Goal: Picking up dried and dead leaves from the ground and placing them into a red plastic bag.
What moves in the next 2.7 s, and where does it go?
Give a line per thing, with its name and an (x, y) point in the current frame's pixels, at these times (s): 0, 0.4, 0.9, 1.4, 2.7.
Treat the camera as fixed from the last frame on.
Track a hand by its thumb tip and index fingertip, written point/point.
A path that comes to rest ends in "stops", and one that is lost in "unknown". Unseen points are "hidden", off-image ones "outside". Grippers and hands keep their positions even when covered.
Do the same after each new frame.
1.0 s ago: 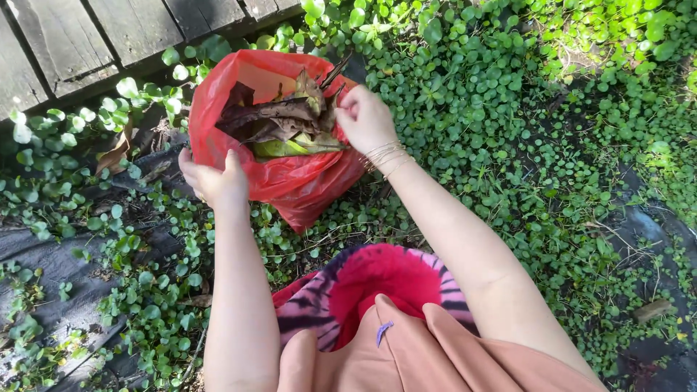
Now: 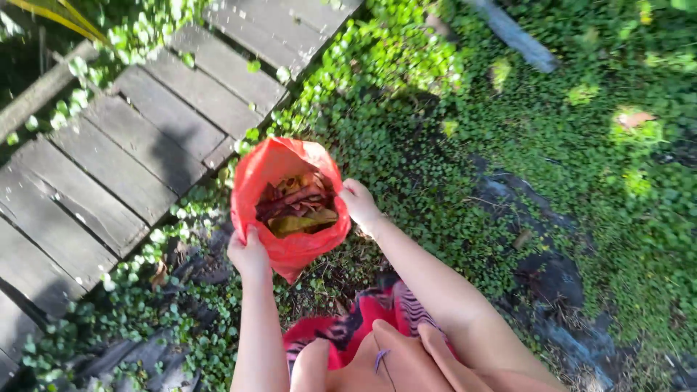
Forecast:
red plastic bag: (290, 205) (446, 187) outside outside outside
left hand: (253, 226)/(251, 225) (395, 191)/(392, 190) (663, 198)/(654, 197) outside outside
right hand: (339, 194)/(337, 195) (515, 206)/(513, 206) outside outside outside

